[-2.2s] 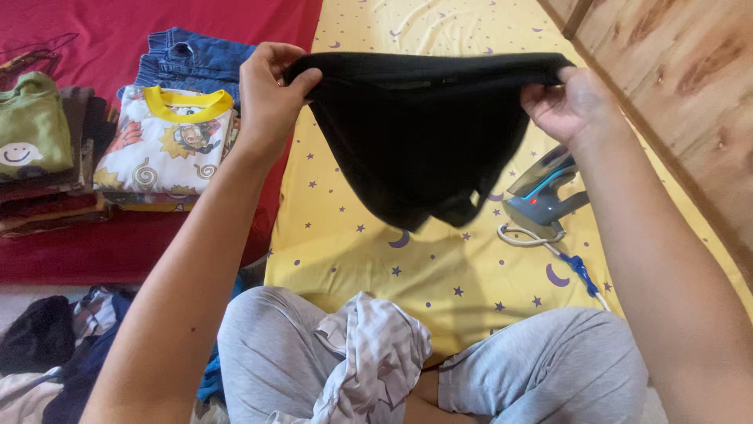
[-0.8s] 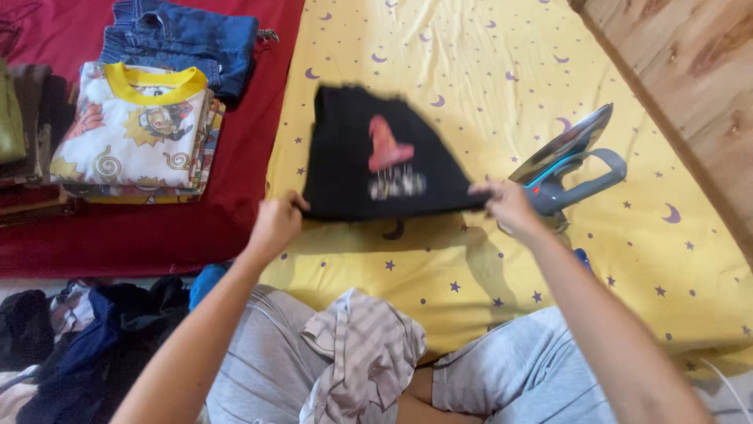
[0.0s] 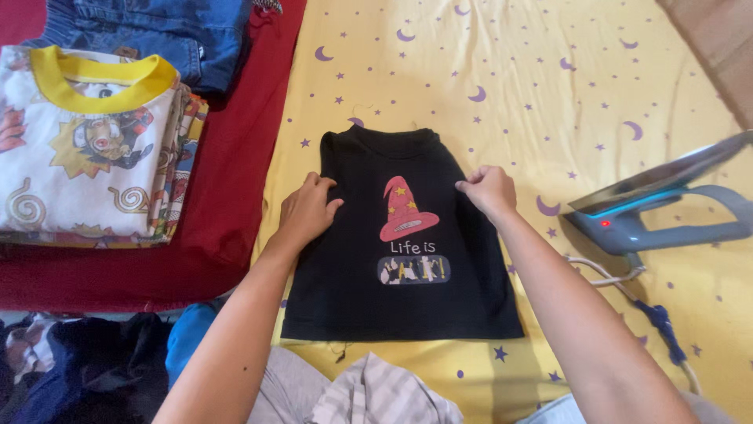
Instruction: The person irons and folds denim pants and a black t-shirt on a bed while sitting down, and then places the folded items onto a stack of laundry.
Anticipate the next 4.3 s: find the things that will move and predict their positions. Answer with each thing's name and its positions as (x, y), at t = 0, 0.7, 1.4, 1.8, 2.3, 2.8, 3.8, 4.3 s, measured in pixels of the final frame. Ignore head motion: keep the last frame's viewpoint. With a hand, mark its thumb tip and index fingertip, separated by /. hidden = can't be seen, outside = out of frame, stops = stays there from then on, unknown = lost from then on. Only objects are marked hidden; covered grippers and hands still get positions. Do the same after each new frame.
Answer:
black sleeveless t-shirt with wizard hat print: (400, 236) (406, 237) (468, 128) (430, 177) (402, 209) (393, 206) stops
left hand: (339, 201)/(332, 186) (301, 193)/(299, 184) (200, 51)/outside (277, 51)/(256, 28) (295, 209)/(291, 203) (434, 232)/(424, 210) (436, 208)/(430, 194) (435, 208)/(432, 201)
right hand: (460, 185)/(473, 185) (470, 197)/(487, 190) (723, 100)/outside (636, 95)/(654, 62) (502, 269)/(503, 252) (455, 224)/(458, 212) (463, 228)/(453, 199) (457, 207)/(465, 204)

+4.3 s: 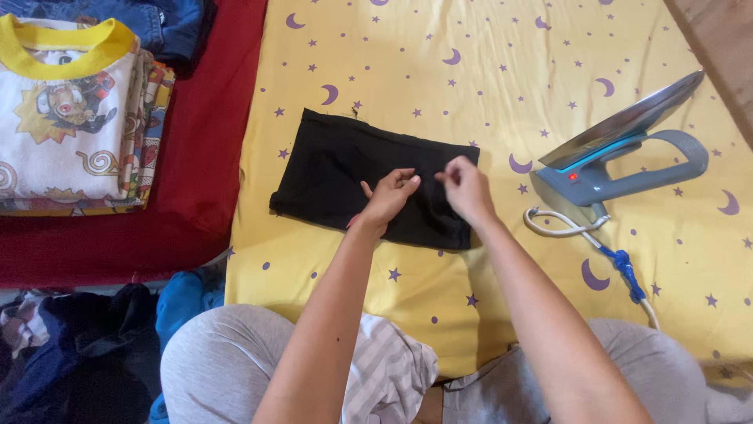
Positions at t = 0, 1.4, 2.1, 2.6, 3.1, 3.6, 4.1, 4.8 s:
black sleeveless t-shirt with wizard hat print: (372, 179) (431, 151) (588, 114) (437, 132) (395, 188) (395, 182) (396, 187) (403, 194)
left hand: (417, 178)/(415, 172) (452, 70)/(454, 41) (370, 132)/(354, 102) (280, 60)/(272, 36) (318, 243)/(299, 233) (291, 228)/(284, 207) (293, 225)/(291, 206) (295, 248)/(297, 215)
right hand: (440, 177)/(448, 174) (469, 181)/(465, 159) outside outside (518, 252)/(511, 241) (509, 252)/(514, 242) (381, 254)/(359, 235) (560, 243)/(552, 214)

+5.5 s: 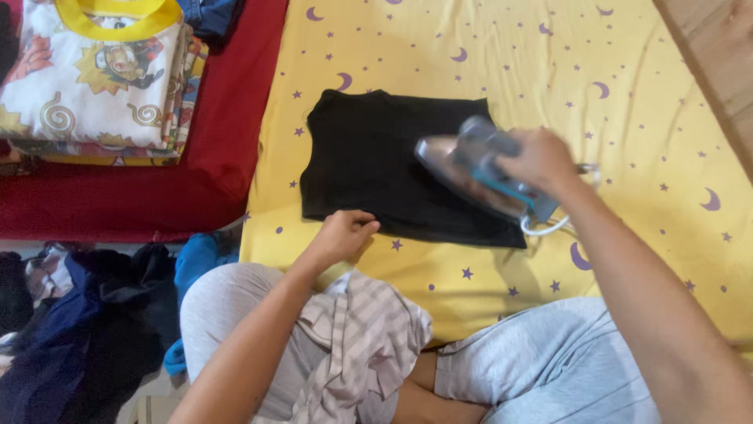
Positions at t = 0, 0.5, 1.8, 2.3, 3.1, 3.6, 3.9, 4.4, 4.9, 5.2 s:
black sleeveless t-shirt with wizard hat print: (398, 168) (398, 169) (403, 168) (403, 168) (403, 168) (399, 162) (395, 150) (392, 179) (399, 181) (399, 187)
grey and teal clothes iron: (485, 171) (461, 218) (408, 147) (546, 158) (579, 146) (590, 149) stops
left hand: (377, 226)/(375, 222) (376, 238)/(369, 254) (341, 157)/(333, 131) (338, 159)/(331, 137) (352, 249)/(356, 189) (306, 198)/(310, 190) (303, 176)/(292, 154) (280, 199)/(284, 178) (373, 188)/(368, 160) (341, 146)/(329, 122)
right hand: (498, 162)/(505, 144) (478, 205)/(479, 194) (426, 153)/(426, 140) (552, 150)/(577, 141) (571, 165)/(596, 164) (490, 221)/(492, 215) (468, 207)/(463, 170) (496, 244)/(471, 216) (446, 201)/(459, 172) (457, 161)/(446, 139)

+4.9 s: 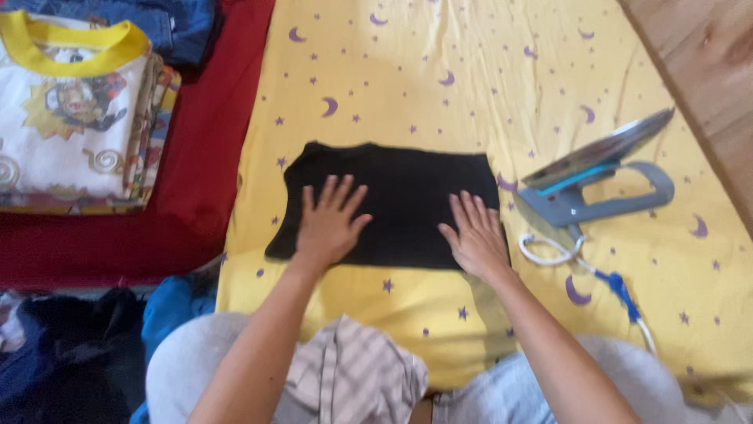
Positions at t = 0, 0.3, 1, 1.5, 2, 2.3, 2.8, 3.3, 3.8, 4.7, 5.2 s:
black sleeveless t-shirt with wizard hat print: (394, 206) (394, 211) (399, 223) (386, 221) (386, 221) (386, 221) (387, 227) (440, 228) (480, 231) (470, 222) (470, 222)
grey and teal clothes iron: (598, 177) (598, 177) (598, 177) (598, 177) (492, 159) (408, 218) (516, 221) (561, 221) (560, 223) (435, 215) (461, 222)
left hand: (367, 215)/(361, 184) (331, 168)/(318, 143) (293, 201)/(304, 184) (364, 213)/(365, 194) (340, 183)/(337, 166) (328, 201)/(313, 175) (324, 204)/(293, 184) (378, 159)/(365, 147) (444, 239)/(426, 190) (371, 219)/(354, 190) (408, 208)/(403, 177)
right hand: (443, 226)/(456, 196) (454, 183)/(442, 160) (490, 201)/(486, 200) (573, 204)/(620, 205) (493, 139)/(514, 126) (393, 190)/(411, 181) (530, 189)/(541, 182) (582, 200)/(601, 198) (575, 199)/(594, 196) (451, 178)/(455, 174) (478, 187)/(484, 181)

